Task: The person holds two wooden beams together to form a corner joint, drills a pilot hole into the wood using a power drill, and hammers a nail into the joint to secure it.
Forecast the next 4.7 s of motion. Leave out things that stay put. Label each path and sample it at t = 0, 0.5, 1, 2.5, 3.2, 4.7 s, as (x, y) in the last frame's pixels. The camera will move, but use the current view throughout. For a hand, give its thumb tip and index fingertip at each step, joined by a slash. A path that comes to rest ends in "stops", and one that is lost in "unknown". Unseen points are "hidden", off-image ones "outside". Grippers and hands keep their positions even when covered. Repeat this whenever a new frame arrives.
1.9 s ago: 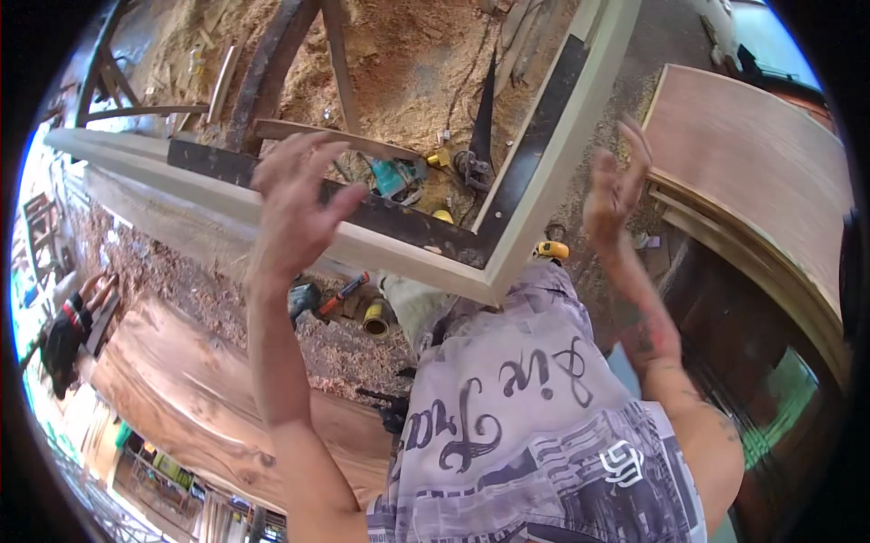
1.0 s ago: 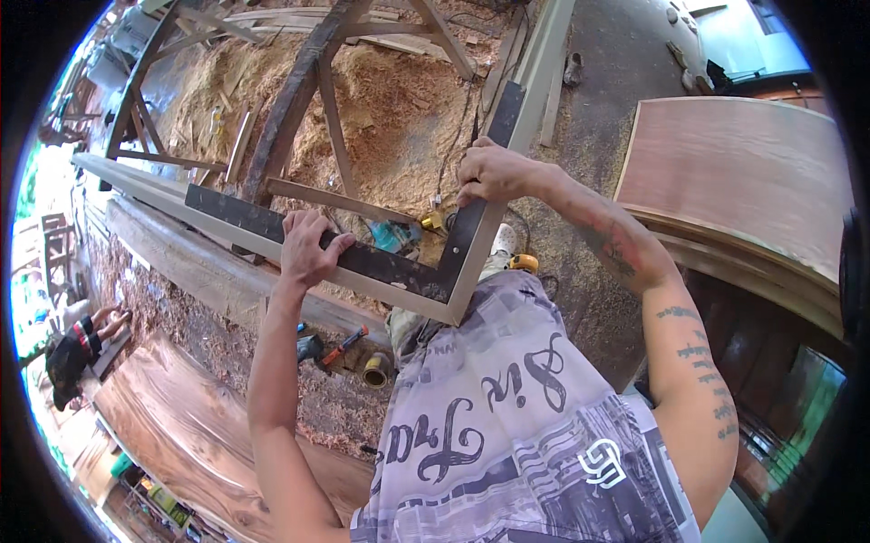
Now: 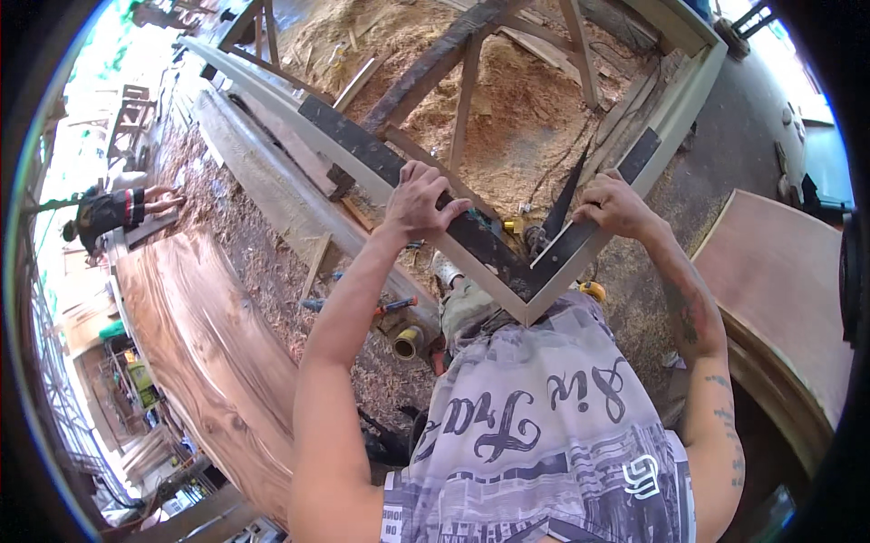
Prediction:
black metal carpenter's square: (462, 227) (467, 228) (468, 231) (435, 231) (435, 231) (453, 239)
left hand: (465, 206)/(443, 194) (469, 205)/(446, 196) (473, 205)/(449, 196) (230, 139)/(238, 140) (242, 118)/(239, 123) (452, 223)/(439, 210)
right hand: (581, 215)/(585, 216) (577, 226)/(587, 206) (612, 249)/(591, 204) (571, 198)/(571, 201) (565, 196)/(561, 201) (568, 238)/(581, 222)

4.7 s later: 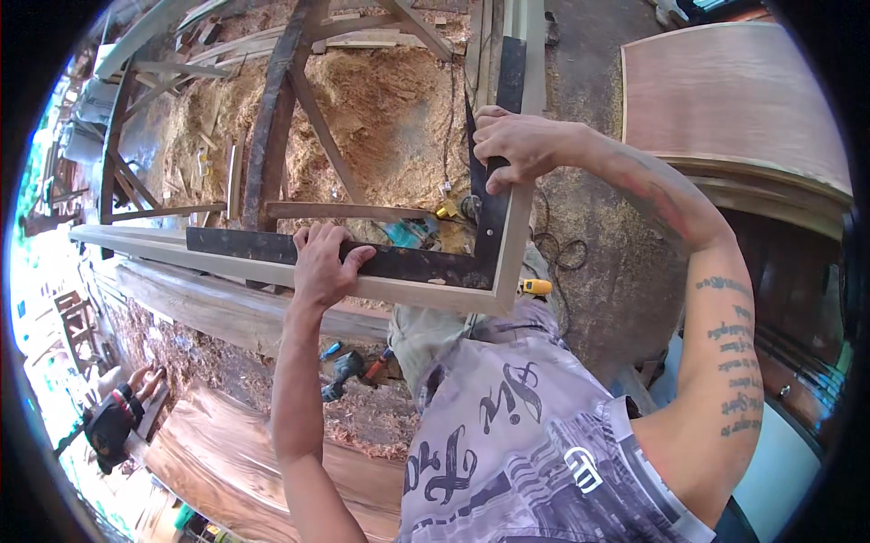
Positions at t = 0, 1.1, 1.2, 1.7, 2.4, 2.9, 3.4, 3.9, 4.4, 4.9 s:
black metal carpenter's square: (387, 262) (389, 264) (389, 268) (384, 269) (390, 270) (360, 230) (288, 178) (238, 178) (220, 207) (252, 198)
left hand: (370, 251)/(350, 246) (379, 248)/(345, 243) (380, 252)/(344, 245) (377, 253)/(340, 247) (386, 264)/(348, 247) (323, 244)/(301, 200) (249, 189)/(256, 182) (229, 190)/(233, 188) (221, 200)/(233, 189) (229, 204)/(229, 190)
right hand: (494, 190)/(498, 164) (581, 159)/(570, 135) (619, 206)/(601, 200) (542, 229)/(519, 220) (477, 199)/(461, 157) (476, 189)/(475, 145) (482, 178)/(484, 149) (475, 179)/(478, 154) (468, 181)/(475, 160) (456, 180)/(465, 160)

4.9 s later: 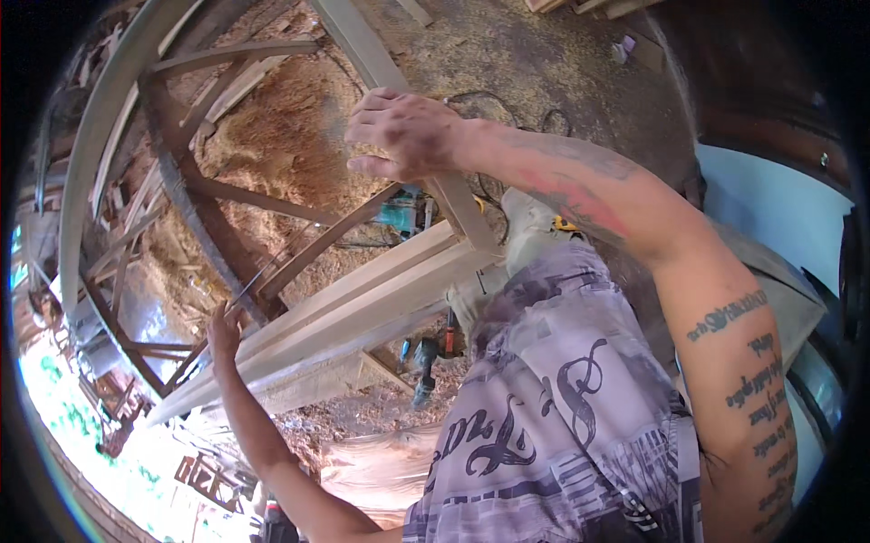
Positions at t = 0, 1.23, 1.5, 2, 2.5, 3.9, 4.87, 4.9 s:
teal cordless drill: (426, 367) (426, 367) (426, 367) (426, 367) (418, 402) (558, 218) (565, 226) (565, 226)
left hand: (232, 311)/(225, 300) (621, 285)/(619, 284) (574, 312)/(572, 308) (511, 314)/(509, 307) (527, 352)/(527, 346) (322, 302)/(322, 304) (337, 300)/(329, 317) (337, 300)/(328, 318)
right hand: (357, 170)/(355, 142) (542, 127)/(539, 119) (490, 210)/(484, 200) (454, 336)/(421, 332) (427, 392)/(415, 398) (575, 233)/(551, 219) (577, 238)/(555, 226) (576, 238)/(554, 226)

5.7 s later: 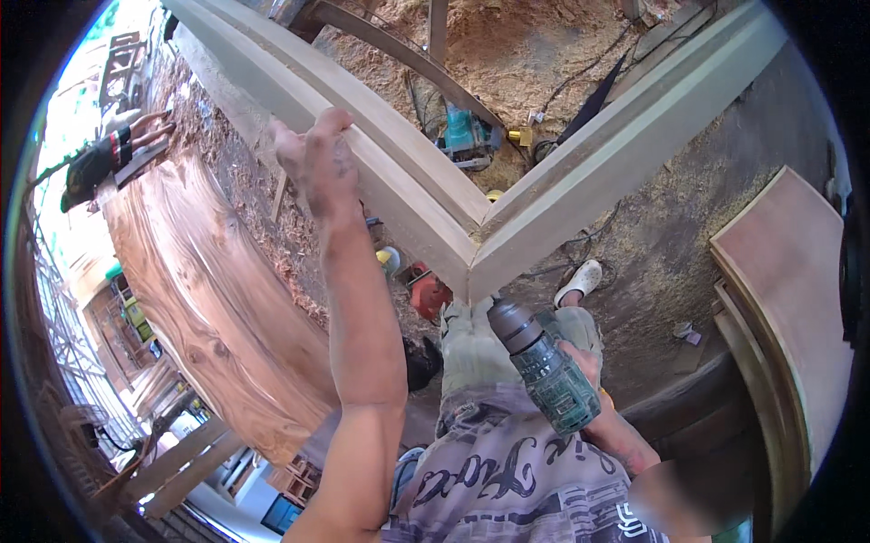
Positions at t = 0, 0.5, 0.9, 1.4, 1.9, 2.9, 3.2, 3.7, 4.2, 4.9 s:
teal cordless drill: (548, 371) (551, 366) (547, 364) (538, 342) (546, 341) (522, 337) (514, 326) (536, 317) (476, 294) (492, 309)
left hand: (341, 115)/(304, 107) (342, 110)/(301, 106) (338, 109)/(300, 104) (345, 106)/(312, 99) (338, 95)/(320, 98) (320, 97)/(322, 97) (306, 92)/(308, 88) (305, 98)/(301, 95) (292, 117)/(289, 119) (297, 114)/(305, 113)
right hand: (532, 382)/(546, 362) (538, 372)/(547, 350) (539, 368)/(545, 345) (535, 364)/(549, 341) (532, 365)/(538, 341) (510, 369)/(523, 332) (511, 355)/(522, 326) (519, 345)/(527, 325) (471, 323)/(466, 300) (482, 337)/(482, 318)

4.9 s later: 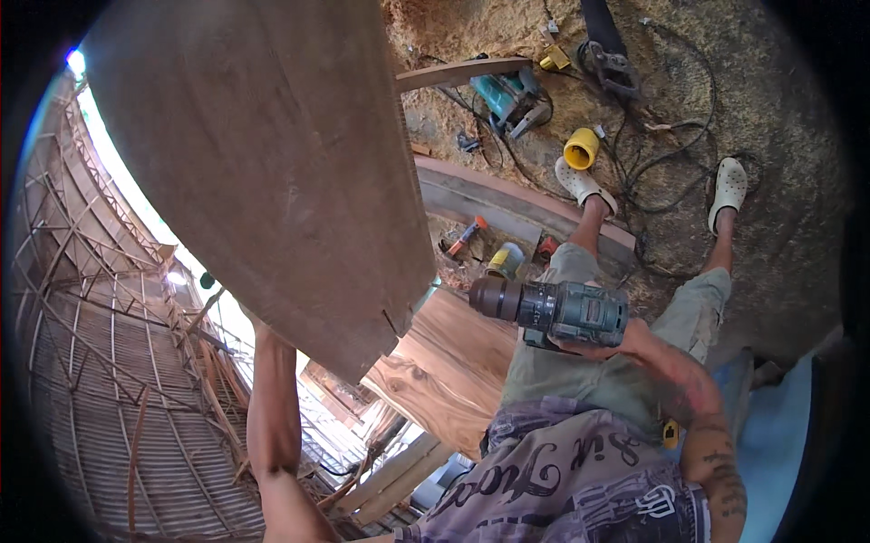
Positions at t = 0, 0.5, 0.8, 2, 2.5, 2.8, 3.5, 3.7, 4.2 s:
teal cordless drill: (560, 310) (559, 302) (548, 296) (546, 269) (641, 233) (752, 407) (624, 438) (550, 425) (520, 379)
left hand: (262, 258)/(271, 248) (262, 265)/(272, 251) (262, 266)/(272, 249) (264, 251)/(275, 240) (262, 232)/(271, 223) (283, 203)/(289, 194) (320, 297)/(338, 295) (355, 243)/(333, 234) (328, 258)/(322, 215)
right hand: (554, 347)/(542, 328) (563, 340)/(550, 315) (556, 336)/(543, 312) (547, 306)/(536, 290) (618, 270)/(616, 247) (734, 390)/(746, 377) (600, 423)/(620, 416) (526, 413)/(544, 408) (488, 378)/(503, 371)

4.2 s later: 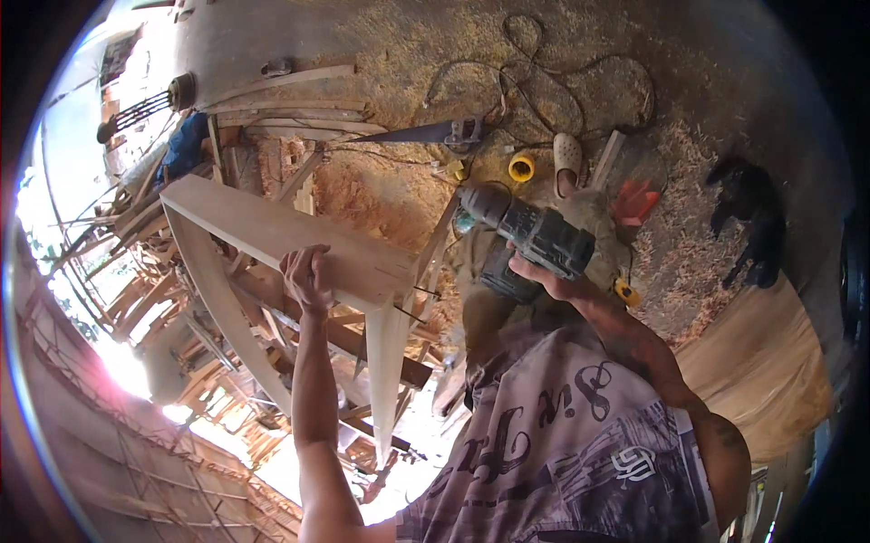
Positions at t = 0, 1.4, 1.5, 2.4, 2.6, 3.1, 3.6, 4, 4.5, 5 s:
teal cordless drill: (537, 233) (468, 315) (467, 323) (465, 325) (464, 323) (460, 315) (474, 297) (498, 351) (459, 356) (453, 360)
left hand: (323, 255)/(325, 256) (324, 275)/(324, 265) (328, 272)/(327, 262) (318, 278)/(324, 268) (318, 281)/(323, 271) (320, 283)/(324, 271) (331, 271)/(326, 258) (316, 263)/(324, 253) (332, 259)/(335, 252) (334, 253)/(339, 250)
right hand: (515, 261)/(513, 245) (469, 315)/(460, 312) (467, 319)/(457, 315) (462, 316)/(452, 307) (463, 317)/(451, 307) (462, 306)/(451, 296) (477, 306)/(468, 294) (507, 360)/(501, 335) (464, 378)/(460, 351) (467, 374)/(466, 351)

